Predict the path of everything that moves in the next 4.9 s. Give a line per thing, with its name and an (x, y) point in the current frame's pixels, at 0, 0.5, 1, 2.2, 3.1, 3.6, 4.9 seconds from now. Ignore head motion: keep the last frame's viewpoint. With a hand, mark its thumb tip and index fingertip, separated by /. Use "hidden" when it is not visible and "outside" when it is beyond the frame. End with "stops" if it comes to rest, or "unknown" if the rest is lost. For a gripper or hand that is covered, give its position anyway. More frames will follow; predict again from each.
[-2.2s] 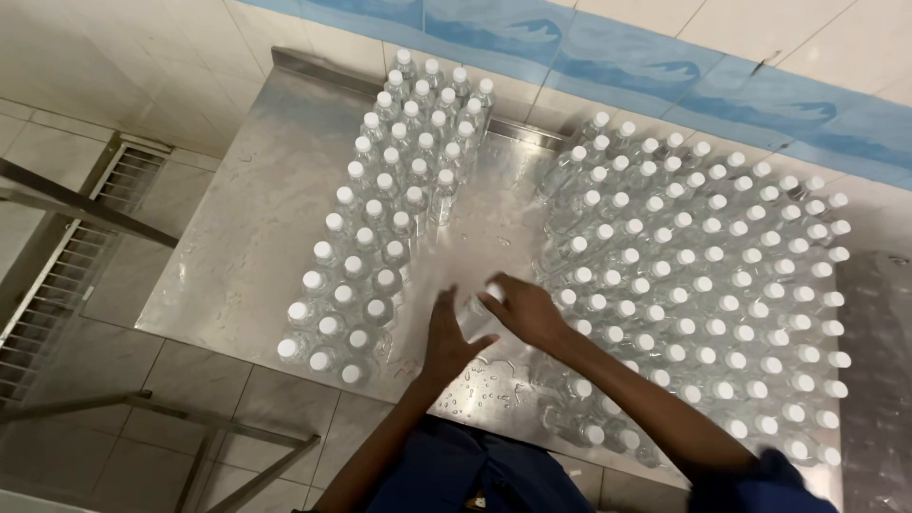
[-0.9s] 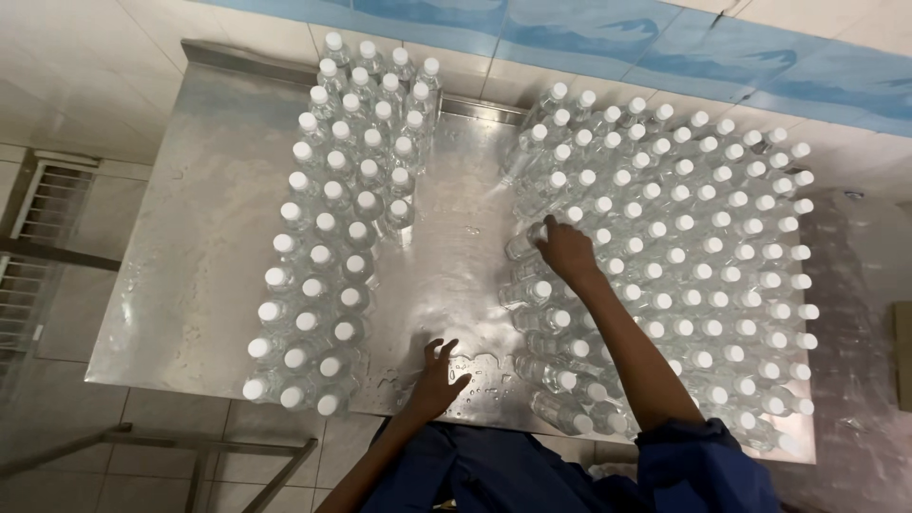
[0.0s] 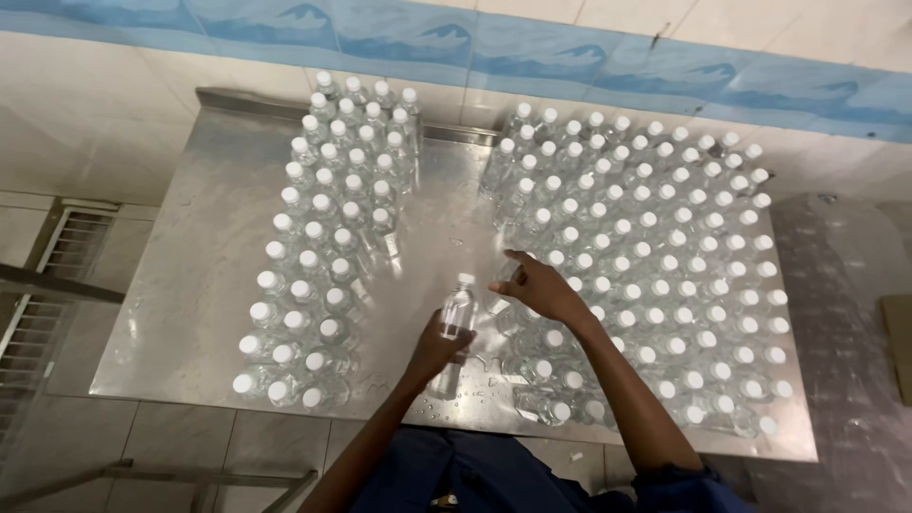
clear water bottle with white cap: (457, 309) (443, 319) (445, 318) (473, 417) (514, 431) (488, 456) (388, 279)
left hand: (472, 334)/(456, 311) (454, 338)/(437, 322) (458, 340)/(441, 322) (478, 448)/(482, 380) (506, 461)/(515, 404) (487, 491)/(501, 418) (429, 380)/(393, 324)
right hand: (492, 291)/(504, 258) (558, 334)/(555, 317) (538, 335)/(530, 319) (513, 414)/(510, 387) (549, 397)/(565, 429) (516, 463)/(532, 428) (388, 280)/(391, 266)

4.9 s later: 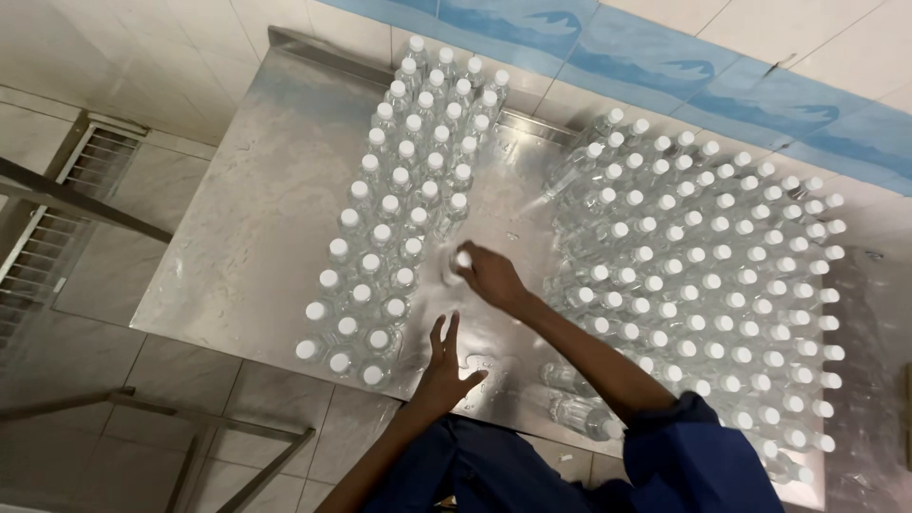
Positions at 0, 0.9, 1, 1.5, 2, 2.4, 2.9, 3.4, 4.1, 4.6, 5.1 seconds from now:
clear water bottle with white cap: (456, 266) (442, 238) stops
clear water bottle with white cap: hidden (561, 296) (558, 297) (526, 355) (488, 317) (483, 321) (512, 349) (516, 382) (527, 380) (519, 367) (517, 361)
left hand: (486, 376)/(456, 314) (484, 386)/(472, 341) (489, 389)/(479, 343) (533, 396)/(504, 321) (498, 350)/(475, 328) (499, 352)/(476, 335) (525, 389)/(508, 341) (518, 409)/(518, 352) (518, 408)/(522, 356) (491, 384)/(512, 350) (509, 385)/(506, 337)
right hand: (456, 268)/(460, 253) (568, 304)/(576, 291) (566, 304)/(571, 285) (541, 354)/(540, 330) (609, 371)/(607, 350) (641, 402)/(637, 386) (580, 383)/(581, 339) (547, 354)/(578, 395) (560, 350)/(570, 375) (555, 350)/(551, 364) (551, 358)/(545, 341)

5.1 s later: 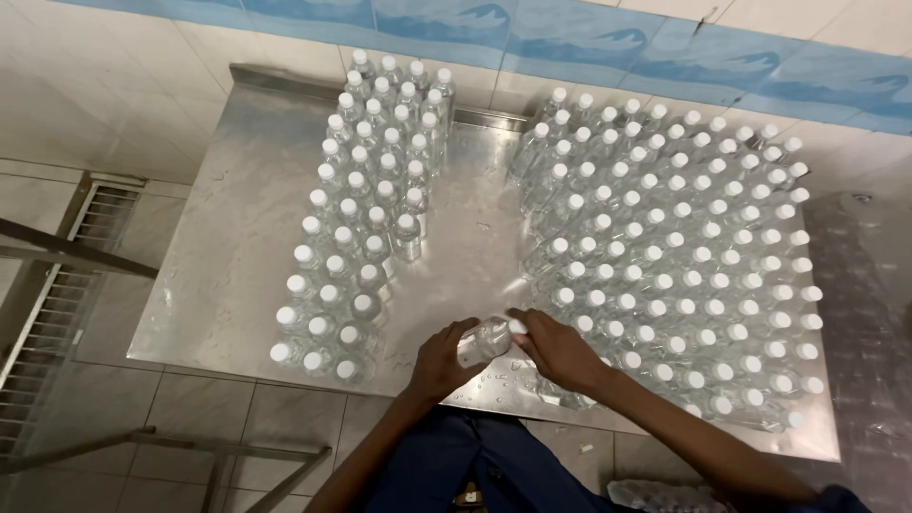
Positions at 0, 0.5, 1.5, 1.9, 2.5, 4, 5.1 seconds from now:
clear water bottle with white cap: (486, 339) (456, 323) (406, 262) stops
clear water bottle with white cap: (544, 256) (544, 256) (540, 258) (538, 259) (479, 306) (487, 324) (506, 361)
left hand: (486, 366)/(477, 319) (468, 343)/(443, 310) (454, 362)/(428, 333) (464, 365)/(445, 333) (491, 327)/(472, 307) (505, 361)/(490, 297) (503, 393)/(507, 341)
right hand: (512, 330)/(510, 316) (465, 302)/(472, 301) (505, 282)/(502, 260) (535, 266)/(536, 250) (529, 290)/(533, 265) (541, 343)/(536, 298) (532, 333)/(560, 370)

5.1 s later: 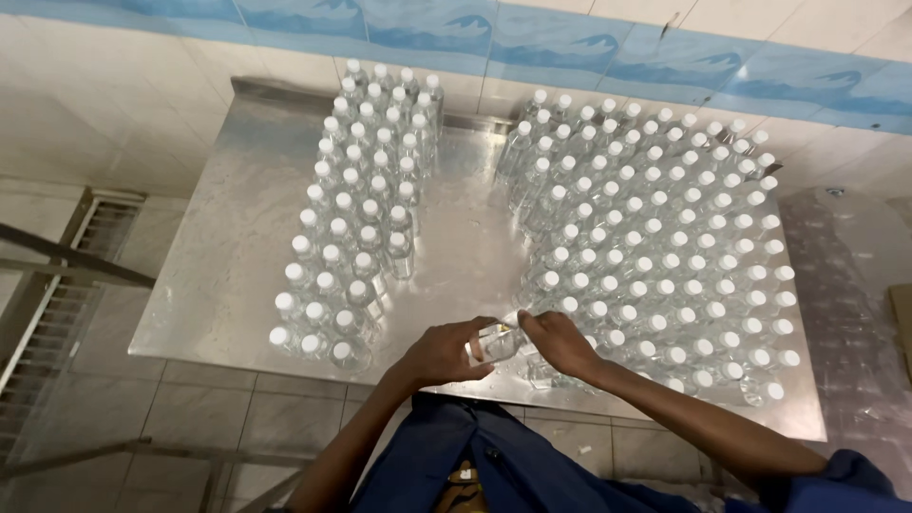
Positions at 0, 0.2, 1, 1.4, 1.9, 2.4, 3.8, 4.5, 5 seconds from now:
clear water bottle with white cap: (494, 342) (493, 369) (469, 344) (440, 326) (392, 283) stops
clear water bottle with white cap: hidden hidden hidden hidden hidden (539, 299) (459, 311) (457, 300) (473, 326)
left hand: (492, 372)/(496, 324) (493, 396)/(503, 365) (459, 346)/(481, 328) (462, 344)/(429, 304) (430, 358)/(402, 335) (444, 360)/(425, 335) (470, 334)/(449, 319) (476, 336)/(455, 283) (470, 362)/(465, 312)
right hand: (520, 316)/(548, 351) (519, 365)/(527, 342) (504, 335)/(526, 358) (441, 319)/(445, 307) (386, 282)/(391, 267) (548, 306)/(546, 287) (562, 327)/(559, 313) (523, 312)/(522, 276) (499, 328)/(505, 302)

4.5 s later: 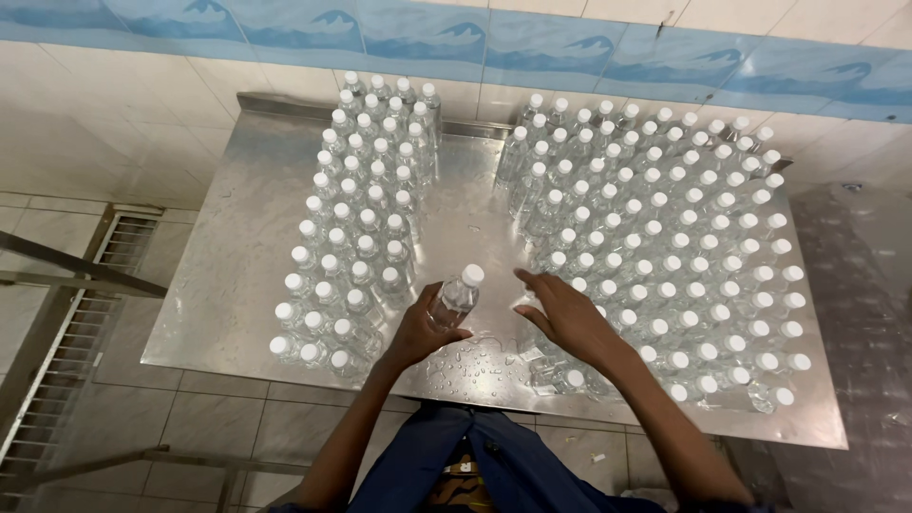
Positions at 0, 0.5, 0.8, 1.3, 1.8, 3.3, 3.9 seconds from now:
clear water bottle with white cap: (455, 301) (470, 327) (475, 341) (490, 353) (505, 362) (455, 353) (404, 331)
left hand: (474, 335)/(453, 284) (469, 362)/(463, 312) (461, 363)/(467, 320) (486, 378)/(490, 330) (498, 397)/(500, 346) (456, 379)/(443, 337) (431, 342)/(393, 319)
right hand: (518, 311)/(517, 275) (494, 328)/(500, 301) (506, 316)/(540, 353) (523, 334)/(552, 363) (535, 340)/(558, 366) (476, 315)/(495, 344) (394, 323)/(405, 309)

